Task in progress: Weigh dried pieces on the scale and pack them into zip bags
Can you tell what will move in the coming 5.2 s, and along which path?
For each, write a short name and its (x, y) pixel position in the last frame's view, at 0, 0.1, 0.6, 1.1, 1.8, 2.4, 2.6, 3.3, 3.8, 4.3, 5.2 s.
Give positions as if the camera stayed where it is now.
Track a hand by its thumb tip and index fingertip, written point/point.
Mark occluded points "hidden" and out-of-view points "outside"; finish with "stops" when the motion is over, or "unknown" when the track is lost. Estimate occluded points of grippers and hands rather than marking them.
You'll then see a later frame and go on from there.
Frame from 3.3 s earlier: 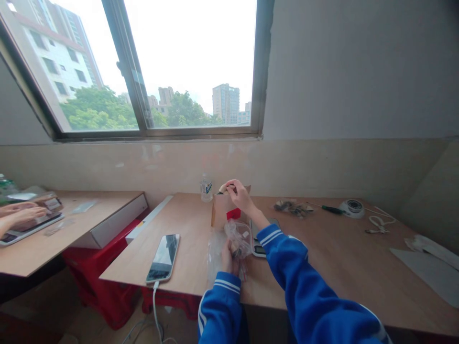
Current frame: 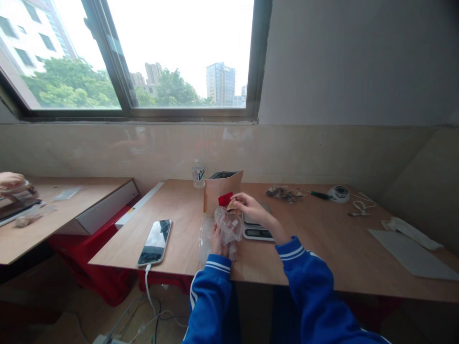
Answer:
clear zip bag: (229, 226) (229, 226) (229, 225) (235, 230) (254, 239) (228, 234) (220, 235) (216, 240) stops
clear zip bag: (291, 195) (291, 195) (291, 195) (291, 195) (291, 195) (291, 195) (291, 195) (287, 197) (299, 211) (271, 259) (244, 241)
brown dried pieces: (232, 207) (234, 184) (223, 174) hidden hidden hidden hidden hidden hidden hidden hidden
left hand: (222, 222)/(222, 218) (222, 222)/(222, 219) (222, 222)/(222, 219) (226, 220)/(228, 220) (240, 215)/(241, 219) (221, 216)/(217, 209) (230, 233)/(227, 223) (230, 236)/(226, 225) (224, 230)/(228, 226) (267, 254)/(266, 262) (254, 245)/(256, 251)
right hand: (234, 201)/(231, 199) (234, 182)/(232, 179) (225, 175)/(220, 173) (237, 218)/(233, 210) (258, 215)/(253, 213) (292, 212)/(291, 214) (287, 206)/(287, 203) (287, 203)/(286, 204) (307, 212)/(304, 210) (289, 234)/(283, 233) (257, 251)/(251, 248)

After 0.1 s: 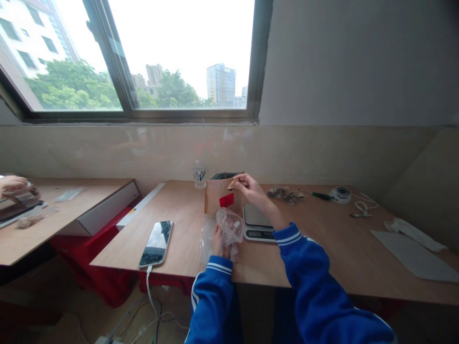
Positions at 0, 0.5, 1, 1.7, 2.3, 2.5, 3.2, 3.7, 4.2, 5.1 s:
clear zip bag: (230, 226) (230, 226) (236, 231) (255, 240) (229, 235) (221, 236) (217, 241) stops
clear zip bag: (293, 196) (293, 196) (293, 196) (293, 196) (293, 196) (293, 196) (289, 198) (301, 212) (273, 260) (246, 242)
brown dried pieces: (235, 184) (224, 175) hidden hidden hidden hidden hidden hidden hidden hidden
left hand: (223, 223)/(223, 219) (223, 223)/(223, 220) (227, 221)/(229, 221) (241, 216)/(242, 220) (222, 217)/(218, 210) (232, 234)/(228, 223) (231, 237)/(227, 226) (225, 231)/(229, 227) (269, 255)/(268, 264) (256, 246)/(258, 252)
right hand: (235, 182)/(234, 180) (226, 175)/(221, 173) (238, 219)/(234, 211) (260, 216)/(254, 214) (293, 213)/(292, 215) (288, 207)/(288, 204) (288, 204)/(287, 205) (308, 213)/(306, 211) (291, 235)/(285, 234) (259, 252)/(252, 249)

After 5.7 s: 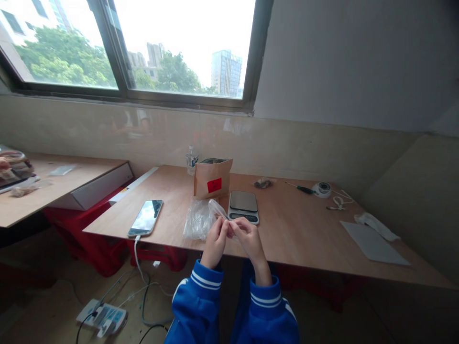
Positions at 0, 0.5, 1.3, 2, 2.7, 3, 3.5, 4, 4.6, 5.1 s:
clear zip bag: (220, 214) (220, 214) (241, 219) (219, 200) (212, 205) (211, 207) stops
long dried slices: hidden hidden hidden hidden hidden (210, 207) (210, 194) (218, 149) (219, 160) hidden
left hand: (228, 222)/(229, 231) (227, 223)/(228, 232) (223, 219)/(234, 218) (206, 198)/(215, 196) (206, 202)/(212, 198) (208, 204)/(211, 201) stops
right hand: (232, 223)/(228, 228) (230, 224)/(227, 232) (263, 214)/(258, 216) (256, 230)/(262, 242) unknown

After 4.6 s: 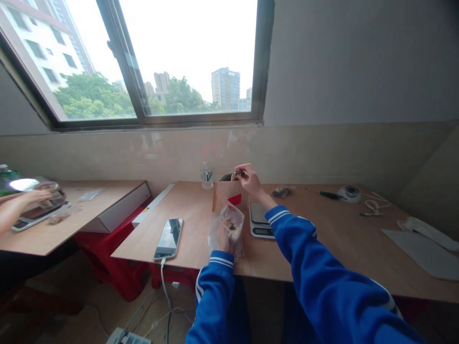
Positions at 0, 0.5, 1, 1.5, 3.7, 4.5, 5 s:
small tan and dark dried pieces: (232, 227) (231, 228) (232, 228) (233, 226) (242, 218) (245, 222) (241, 176)
right hand: (239, 174)/(237, 171) (239, 183)/(232, 183) (237, 199)/(231, 201) (229, 237)/(230, 233) (241, 219)/(243, 212) (236, 225)/(238, 219) (238, 177)/(242, 173)

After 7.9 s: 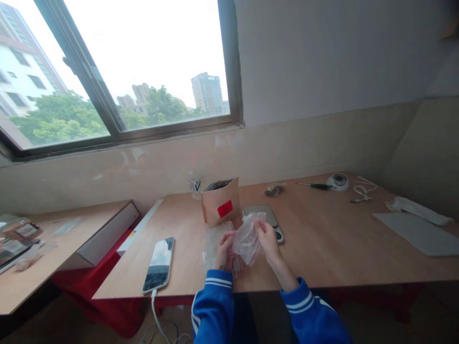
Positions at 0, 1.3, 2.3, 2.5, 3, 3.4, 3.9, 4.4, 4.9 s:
clear zip bag: (247, 239) (227, 237) (223, 256) stops
clear zip bag: (274, 190) (274, 190) (290, 196) (296, 200) (258, 237) (247, 253) (248, 254) (255, 256) (265, 249)
left hand: (234, 235)/(234, 234) (220, 230)/(214, 219) (232, 245)/(231, 233) (266, 247)/(255, 226) (264, 251)/(268, 243) (247, 250)/(252, 245) (252, 255)/(254, 271) (258, 258)/(259, 273) (244, 255)/(248, 277)
right hand: (254, 219)/(250, 221) (283, 202)/(278, 199) (296, 204)/(294, 189) (303, 211)/(303, 191) (266, 243)/(263, 224) (252, 261)/(247, 255) (253, 265)/(250, 267) (257, 259)/(260, 267) (288, 234)/(288, 241)

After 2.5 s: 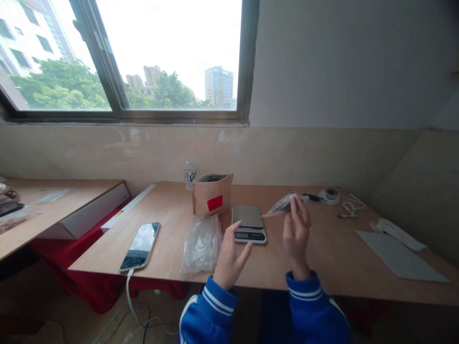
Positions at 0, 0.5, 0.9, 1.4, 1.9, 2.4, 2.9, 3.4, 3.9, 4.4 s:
clear zip bag: (284, 204) (240, 234) (228, 248) (228, 249) (234, 252) (245, 247) (236, 246) (212, 230) (212, 234) (212, 234)
dark dried piece: hidden hidden hidden hidden hidden hidden hidden hidden (212, 221) (220, 212)
left hand: (248, 245)/(240, 224) (244, 249)/(250, 242) (228, 246)/(234, 241) (232, 251)/(231, 266) (237, 254)/(235, 269) (224, 249)/(225, 271) (221, 242)/(235, 235) (201, 225)/(213, 219) (205, 226)/(209, 221) (199, 227)/(209, 220)
right hand: (289, 217)/(292, 197) (247, 241)/(248, 223) (231, 256)/(227, 250) (231, 260)/(228, 262) (236, 255)/(237, 263) (270, 236)/(269, 243) (256, 237)/(253, 236) (222, 228)/(217, 220) (206, 224)/(204, 220) (218, 212)/(218, 209)

